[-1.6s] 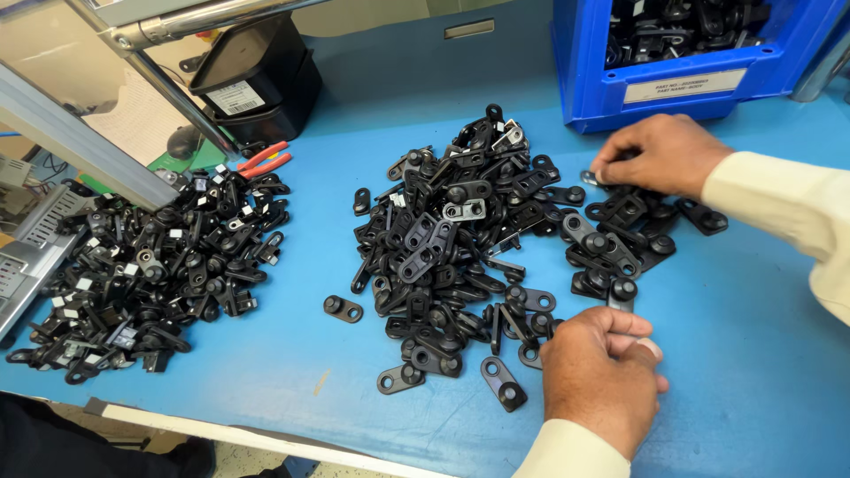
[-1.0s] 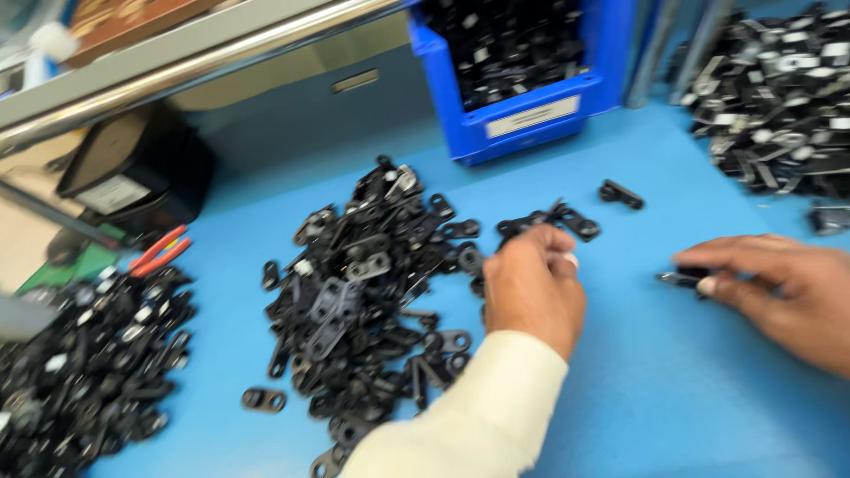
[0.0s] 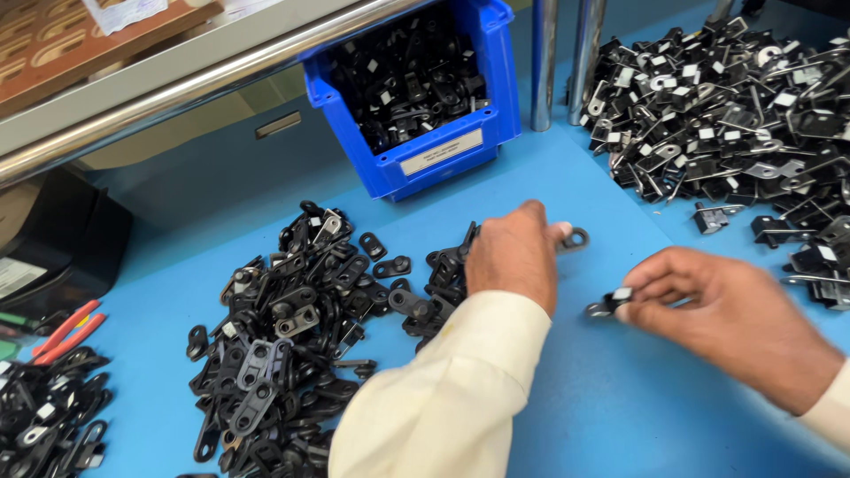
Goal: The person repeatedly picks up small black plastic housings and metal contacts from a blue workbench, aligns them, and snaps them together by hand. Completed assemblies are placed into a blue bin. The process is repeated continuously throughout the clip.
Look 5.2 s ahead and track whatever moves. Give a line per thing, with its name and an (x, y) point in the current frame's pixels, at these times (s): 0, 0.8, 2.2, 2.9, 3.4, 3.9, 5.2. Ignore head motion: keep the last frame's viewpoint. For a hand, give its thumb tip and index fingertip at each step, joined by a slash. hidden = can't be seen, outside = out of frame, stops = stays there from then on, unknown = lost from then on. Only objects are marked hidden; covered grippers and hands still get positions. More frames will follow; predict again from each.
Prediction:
metal bracket with black block: (611, 303) (665, 313) (645, 313) (634, 317) (619, 313) (619, 312) (610, 324)
black oval housing: (546, 270) (577, 329) (639, 336) (627, 321) (610, 312) (613, 310) (611, 320)
left hand: (567, 230)/(541, 236) (563, 318)/(551, 305) (604, 319)/(601, 326) (630, 337)/(607, 325) (620, 334)/(599, 299) (624, 332)/(603, 320) (622, 344)/(604, 310)
right hand: (627, 319)/(630, 294) (654, 333)/(644, 295) (650, 327)/(651, 308) (644, 333)/(639, 305) (641, 304)/(632, 311) (633, 300)/(625, 305) (636, 331)/(632, 325)

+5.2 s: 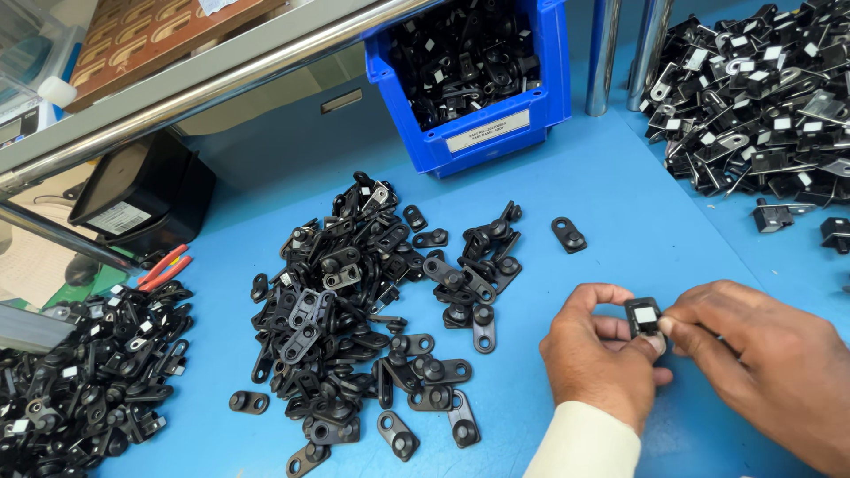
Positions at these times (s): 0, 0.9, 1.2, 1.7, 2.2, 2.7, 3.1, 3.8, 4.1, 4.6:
metal bracket with black block: (645, 320) (610, 281) (658, 284) (645, 290) (673, 309) (652, 309) (655, 300) (685, 295) (679, 298) (650, 314)
black oval housing: (643, 313) (614, 283) (656, 282) (655, 288) (670, 305) (657, 302) (656, 295) (684, 291) (679, 293) (641, 318)
left hand: (653, 339)/(639, 304) (633, 298)/(591, 274) (675, 303)/(641, 271) (670, 291)/(619, 285) (696, 309)/(670, 297) (676, 298)/(659, 292) (687, 299)/(653, 290) (650, 294)/(658, 292) (655, 300)/(661, 300) (636, 323)/(621, 313)
right hand: (674, 330)/(671, 325) (670, 311)/(672, 295) (687, 300)/(673, 313) (699, 307)/(689, 312) (722, 299)/(704, 312) (705, 312)/(697, 293) (706, 306)/(689, 306) (725, 285)/(703, 284) (707, 276)/(690, 288) (676, 304)/(662, 296)

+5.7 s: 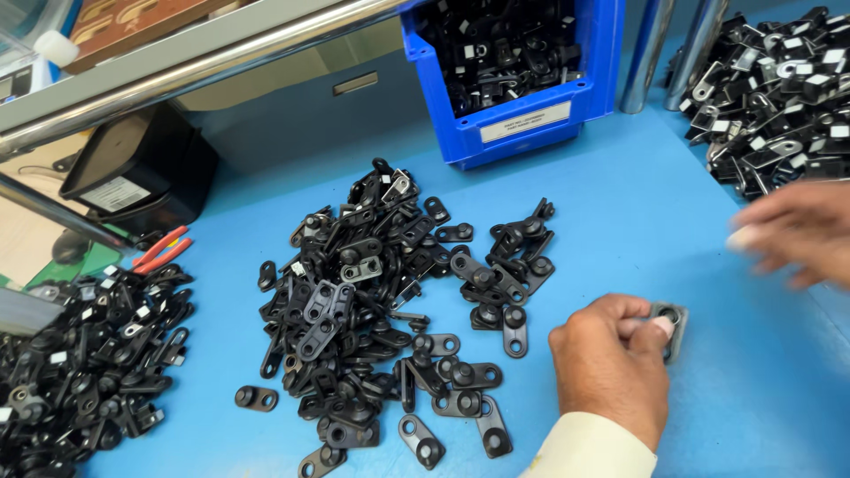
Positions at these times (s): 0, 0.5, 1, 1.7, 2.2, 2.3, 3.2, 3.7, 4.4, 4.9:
metal bracket with black block: hidden (750, 261) (744, 247) (699, 323) (690, 329) (688, 346) (673, 321) (650, 311) (662, 321) (652, 307)
black oval housing: (668, 328) (667, 348) (677, 358) (689, 351) (673, 334) (665, 333) (655, 316) (634, 313) (657, 316) (647, 306)
left hand: (658, 325)/(642, 309) (648, 334)/(641, 339) (652, 352)/(636, 353) (658, 326)/(650, 342) (671, 345)/(652, 349) (662, 335)/(648, 329) (665, 340)/(636, 318) (652, 337)/(631, 303) (662, 337)/(647, 302) (664, 332)/(634, 296)
right hand: (735, 249)/(731, 224) (747, 271)/(740, 247) (744, 264)/(739, 228) (717, 344)/(714, 322) (697, 350)/(696, 323) (688, 361)/(686, 329) (690, 316)/(679, 319) (664, 312)/(658, 301) (692, 319)/(683, 330) (678, 331)/(677, 347)

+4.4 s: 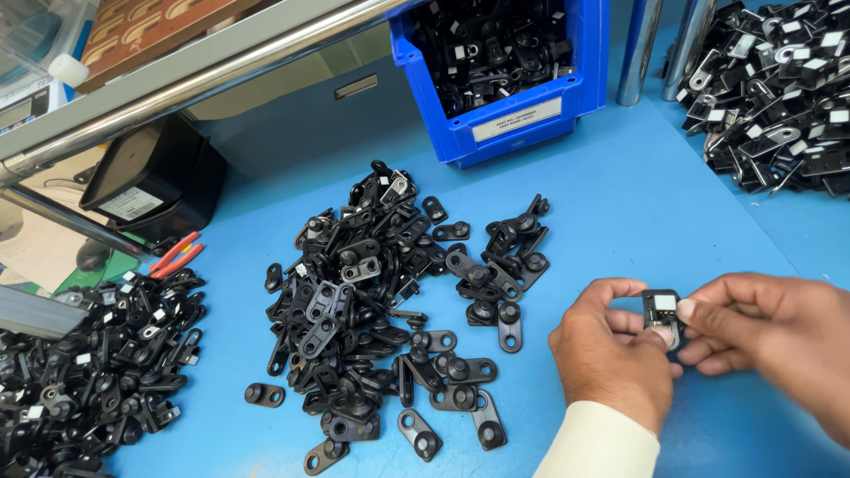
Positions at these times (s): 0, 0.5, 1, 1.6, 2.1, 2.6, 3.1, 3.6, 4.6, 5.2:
metal bracket with black block: (663, 313) (652, 300) (638, 294) (640, 306) (662, 301) (658, 282) (655, 295) (530, 60) hidden hidden
black oval housing: (660, 308) (649, 299) (642, 294) (647, 299) (673, 293) (660, 278) (655, 293) (532, 60) hidden hidden
black oval housing: hidden hidden hidden hidden hidden hidden hidden hidden (666, 327) (669, 347)
left hand: (663, 330)/(648, 294) (664, 325)/(634, 289) (655, 308)/(617, 276) (664, 299)/(618, 293) (672, 297)/(651, 293) (645, 285)/(629, 291) (641, 307)/(630, 291) (603, 340)/(604, 328) (667, 344)/(643, 307) (673, 343)/(658, 328)
right hand: (698, 311)/(689, 322) (683, 323)/(683, 339) (684, 330)/(676, 314) (693, 306)/(679, 313) (693, 292)/(684, 310) (704, 284)/(677, 289) (704, 278)/(682, 295) (594, 83)/(592, 82) (750, 252)/(743, 213) (795, 244)/(791, 209)

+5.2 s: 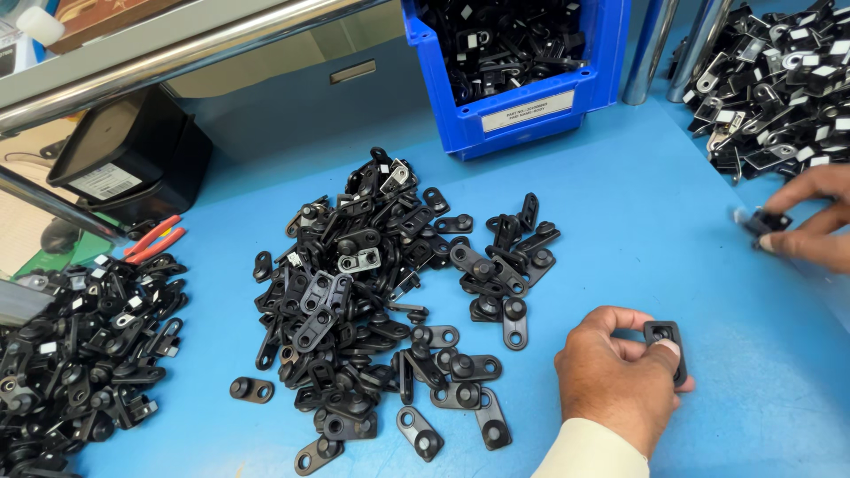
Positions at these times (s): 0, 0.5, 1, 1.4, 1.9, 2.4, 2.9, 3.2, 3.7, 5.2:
metal bracket with black block: (762, 223) (733, 234) (734, 247) (738, 260) (745, 256) (742, 270) (706, 323) (697, 336) (686, 315) (662, 327)
black oval housing: (665, 348) (650, 343) (657, 354) (654, 354) (660, 363) (674, 341) (704, 348) (687, 336) hidden (658, 323)
left hand: (671, 344)/(655, 329) (655, 345)/(637, 331) (640, 348)/(630, 339) (637, 343)/(618, 339) (637, 352)/(634, 356) (653, 329)/(641, 333) (665, 325)/(668, 337) (660, 322)/(656, 330) (679, 339)/(668, 332) (672, 353)/(650, 318)
right hand: (780, 250)/(776, 216) (723, 262)/(739, 233) (708, 261)/(707, 227) (719, 271)/(722, 235) (733, 268)/(733, 240) (736, 275)/(751, 230) (713, 337)/(717, 315) (702, 350)/(706, 319) (692, 317)/(689, 307) (686, 316)/(686, 335)

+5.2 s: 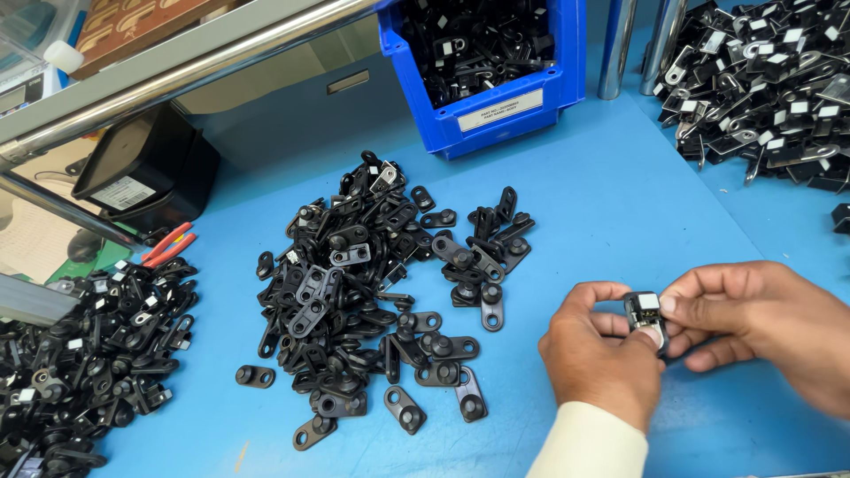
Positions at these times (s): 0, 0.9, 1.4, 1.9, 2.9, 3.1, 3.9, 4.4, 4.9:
metal bracket with black block: (647, 312) (619, 294) (615, 295) (664, 297) (648, 292) (657, 288) (644, 284) (645, 282) (627, 294)
black oval housing: (643, 308) (622, 295) (624, 294) (661, 294) (649, 287) (658, 280) (646, 278) (645, 280) (630, 298)
left hand: (651, 334)/(631, 302) (639, 309)/(604, 282) (638, 296)/(590, 282) (643, 293)/(636, 291) (617, 284)/(627, 299) (630, 280)/(626, 288) (619, 278)/(616, 286) (642, 296)/(612, 275) (638, 324)/(598, 291)
right hand: (672, 301)/(674, 320) (664, 332)/(648, 299) (673, 318)/(653, 289) (683, 278)/(675, 292) (680, 287)/(669, 302) (671, 284)/(669, 292) (658, 285)/(659, 277) (678, 269)/(664, 281) (639, 270)/(635, 277)

